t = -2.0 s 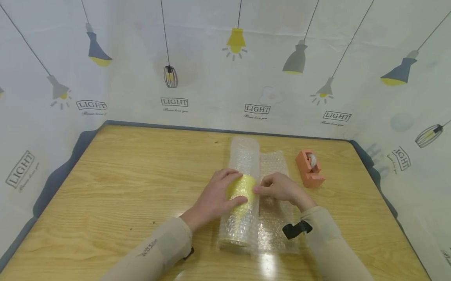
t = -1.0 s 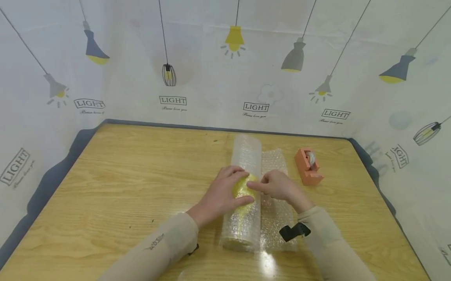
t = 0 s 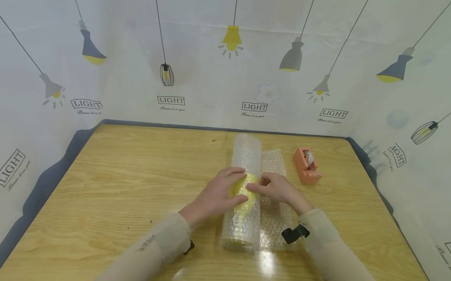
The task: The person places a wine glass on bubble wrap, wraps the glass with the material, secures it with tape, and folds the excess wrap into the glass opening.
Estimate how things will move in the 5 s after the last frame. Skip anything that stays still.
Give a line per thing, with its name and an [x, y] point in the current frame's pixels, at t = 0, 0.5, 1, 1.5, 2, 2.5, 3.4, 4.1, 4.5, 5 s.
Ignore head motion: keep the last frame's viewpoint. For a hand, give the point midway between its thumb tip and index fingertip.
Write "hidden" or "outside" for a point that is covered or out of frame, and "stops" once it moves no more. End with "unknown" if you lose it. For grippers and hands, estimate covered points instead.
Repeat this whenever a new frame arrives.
yellow wine glass: [244, 197] [243, 197] [244, 197] [244, 197] [239, 198] [241, 198] [245, 199] [249, 200] stops
left hand: [247, 183] [233, 181] [236, 184] [238, 184] [236, 184] [239, 185] [250, 188] [257, 189] [260, 190] [255, 185]
right hand: [253, 186] [253, 186] [253, 186] [254, 187] [249, 187] [251, 187] [260, 190] stops

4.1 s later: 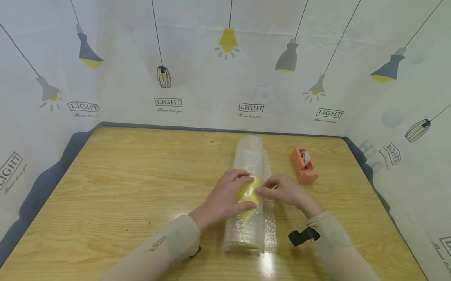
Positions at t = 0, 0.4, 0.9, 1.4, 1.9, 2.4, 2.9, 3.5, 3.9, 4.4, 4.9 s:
bubble wrap sheet: [249, 196] [251, 196] [251, 196] [244, 195] [238, 194] [240, 195] [242, 196] [245, 196] [247, 197] [245, 196] [240, 195]
left hand: [254, 189] [257, 190] [252, 185] [238, 180] [232, 179] [236, 180] [238, 179] [242, 179] [245, 180] [242, 180] [237, 181]
right hand: [258, 189] [260, 190] [260, 190] [253, 187] [249, 187] [252, 189] [258, 189] [257, 185] [256, 186] [253, 186] [250, 185]

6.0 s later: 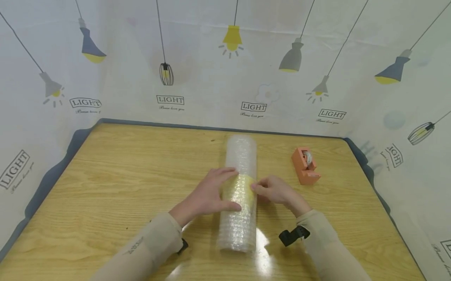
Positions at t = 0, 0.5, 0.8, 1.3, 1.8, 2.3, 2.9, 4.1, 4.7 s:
left hand: [240, 187] [245, 188] [248, 188] [253, 189] [254, 190] [244, 183] [238, 185] [241, 185] [248, 186]

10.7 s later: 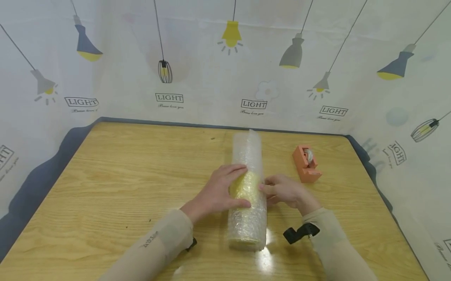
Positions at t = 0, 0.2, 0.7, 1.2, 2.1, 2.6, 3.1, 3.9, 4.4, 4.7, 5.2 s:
right hand: [256, 186] [256, 187] [261, 184] [290, 171] [307, 169] [306, 170] [307, 171] [305, 165] [308, 165] stops

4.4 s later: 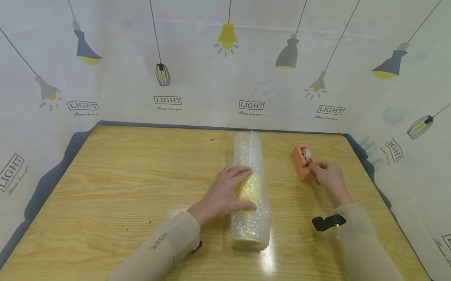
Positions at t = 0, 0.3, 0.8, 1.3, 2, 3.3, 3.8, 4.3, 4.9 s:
right hand: [307, 164] [306, 164] [308, 165] [313, 170] [309, 172] [312, 180] [314, 179] [317, 181] [312, 183]

